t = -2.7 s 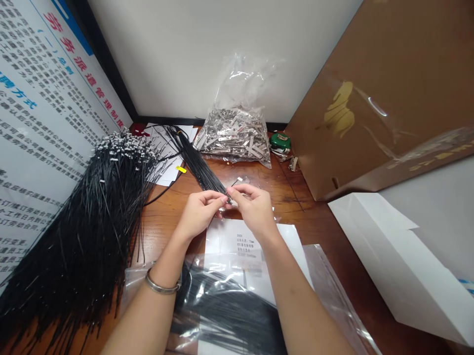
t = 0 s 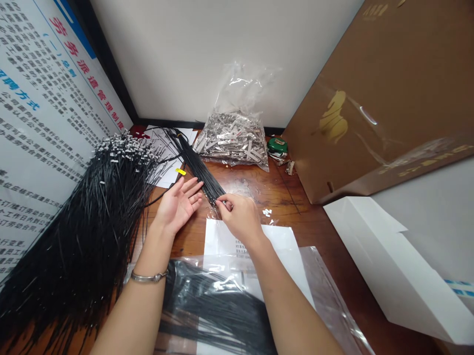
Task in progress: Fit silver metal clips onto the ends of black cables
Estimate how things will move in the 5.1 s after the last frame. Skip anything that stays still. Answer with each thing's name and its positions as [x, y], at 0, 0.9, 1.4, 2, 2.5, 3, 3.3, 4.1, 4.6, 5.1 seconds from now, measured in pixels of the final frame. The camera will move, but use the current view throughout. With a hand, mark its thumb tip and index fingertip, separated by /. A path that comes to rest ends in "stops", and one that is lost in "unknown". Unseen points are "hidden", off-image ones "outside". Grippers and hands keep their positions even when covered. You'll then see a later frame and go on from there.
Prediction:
thin black cable: hidden [179, 209] [177, 210] [179, 220] [175, 247] [232, 243] [254, 270] [212, 272] stops
left hand: [184, 179]/[198, 178] [203, 183]/[212, 192] [206, 185]/[207, 193] [219, 196]/[220, 204] [230, 213]/[228, 215] [235, 209]/[228, 215] [220, 189]/[217, 201] [216, 188]/[215, 187] [215, 188]/[211, 190] [214, 188]/[210, 189]
right hand: [220, 202]/[216, 205] [225, 202]/[218, 192] [222, 198]/[217, 192] [233, 190]/[232, 186] [246, 182]/[247, 179] [226, 191]/[225, 190] [221, 194]/[222, 196] [207, 217]/[208, 219] [205, 221]/[207, 223] [260, 187]/[257, 190]

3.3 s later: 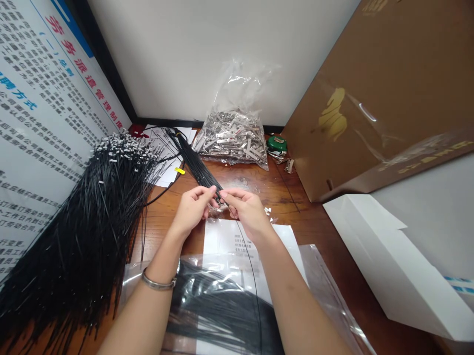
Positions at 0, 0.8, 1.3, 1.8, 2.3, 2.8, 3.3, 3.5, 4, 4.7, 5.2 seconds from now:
thin black cable: [253, 268] [211, 271] [209, 271] [209, 274] [211, 276] [217, 275] [221, 275] [220, 274] [219, 274] [208, 275] [204, 275]
small silver metal clip: hidden hidden hidden hidden [263, 208] [242, 188] [227, 191] [224, 191] [224, 191] [225, 195] [224, 196]
left hand: [219, 188]/[216, 200] [215, 187]/[214, 185] [213, 187]/[210, 189] [213, 187]/[209, 188] [215, 188]/[212, 188] [219, 191]/[218, 193] [229, 197]/[226, 198] [228, 197]/[226, 198] [227, 196]/[225, 198] [228, 197]/[227, 200] [227, 198]/[224, 202]
right hand: [220, 193]/[220, 195] [206, 216]/[207, 218] [204, 220]/[205, 222] [259, 185]/[256, 188] [266, 210]/[264, 210] [243, 190]/[243, 189] [228, 189]/[228, 188] [226, 190]/[225, 191] [226, 191]/[225, 194] [225, 195]/[227, 198] [226, 196]/[226, 199]

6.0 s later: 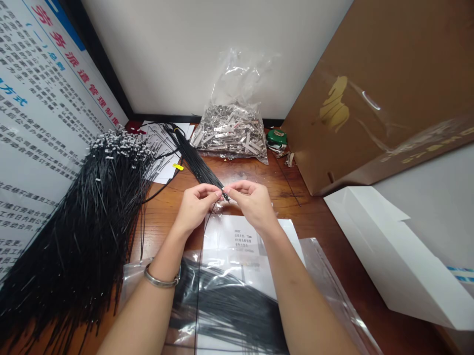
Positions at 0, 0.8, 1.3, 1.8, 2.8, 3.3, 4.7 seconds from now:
thin black cable: [199, 271] [195, 272] [194, 272] [184, 271] stops

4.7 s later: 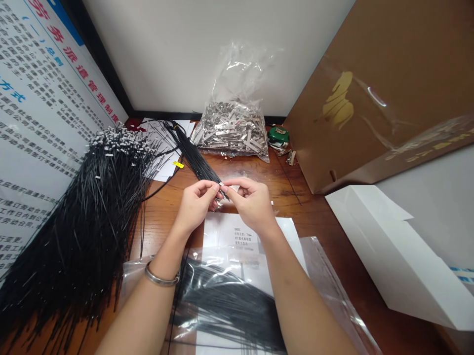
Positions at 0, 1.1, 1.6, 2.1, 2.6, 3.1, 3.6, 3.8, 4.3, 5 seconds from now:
thin black cable: [183, 266] [204, 259] hidden hidden hidden hidden hidden hidden hidden hidden
thin black cable: hidden hidden hidden [141, 201] [142, 202] [143, 201] [141, 202] [143, 202] [180, 230] [196, 264]
small silver metal clip: hidden hidden hidden [263, 195] [264, 192] [270, 181] hidden hidden hidden hidden
left hand: [223, 185]/[220, 190] [231, 209]/[232, 203] [103, 174]/[112, 166] [191, 177]/[192, 174] [209, 197]/[214, 197] [213, 193]/[213, 194] [223, 202]/[220, 198] [214, 194]/[213, 192] [229, 209]/[223, 216] [223, 187]/[223, 185]
right hand: [224, 187]/[221, 187] [278, 165]/[270, 169] [265, 202]/[267, 203] [265, 193]/[264, 197] [267, 194]/[265, 192] [270, 181]/[268, 183] [219, 199]/[210, 193] [221, 190]/[218, 190] [235, 182]/[236, 187] [219, 192]/[220, 196]

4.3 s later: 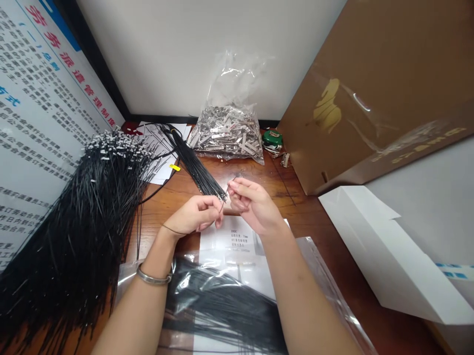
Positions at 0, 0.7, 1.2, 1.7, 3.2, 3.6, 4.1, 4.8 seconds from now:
thin black cable: [176, 233] [193, 266] [180, 266] [175, 264] [188, 269] [186, 269] [177, 267] [176, 268]
left hand: [224, 210]/[219, 218] [219, 189]/[219, 188] [214, 189]/[214, 188] [216, 188]/[215, 192] [219, 193]/[220, 196] stops
right hand: [230, 184]/[231, 189] [215, 194]/[216, 198] [217, 191]/[220, 191] [219, 190]/[218, 186] [216, 192]/[218, 189] [219, 190]/[216, 185] [220, 186]/[224, 187] [217, 191]/[217, 188]

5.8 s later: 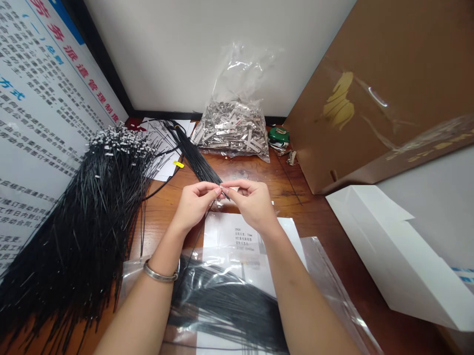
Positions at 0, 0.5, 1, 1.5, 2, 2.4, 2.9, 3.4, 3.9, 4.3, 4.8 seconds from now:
thin black cable: [179, 264] [180, 264] [179, 265] [180, 267] [181, 265] [181, 266] [181, 267] [181, 267] [181, 267] [181, 266] [215, 262]
small silver metal clip: [221, 185] [222, 186] [222, 187] [221, 189] [222, 186] [222, 187] [221, 189] [221, 188] [221, 186] [230, 182] [269, 169]
left hand: [226, 189]/[225, 193] [225, 190]/[223, 191] [223, 188]/[221, 192] [221, 190]/[222, 194] [221, 188]/[220, 191] [222, 190]/[221, 193] [222, 192]/[222, 196] [224, 190]/[223, 194] [224, 189]/[223, 193] [228, 192]/[227, 196] [237, 211]/[244, 201]
right hand: [222, 189]/[219, 188] [223, 188]/[222, 189] [223, 188]/[224, 189] [221, 191]/[222, 191] [223, 187]/[225, 187] [222, 188]/[224, 188] [222, 191]/[223, 191] [223, 190]/[223, 190] [224, 187]/[224, 189] [224, 184]/[228, 188] [258, 166]/[260, 170]

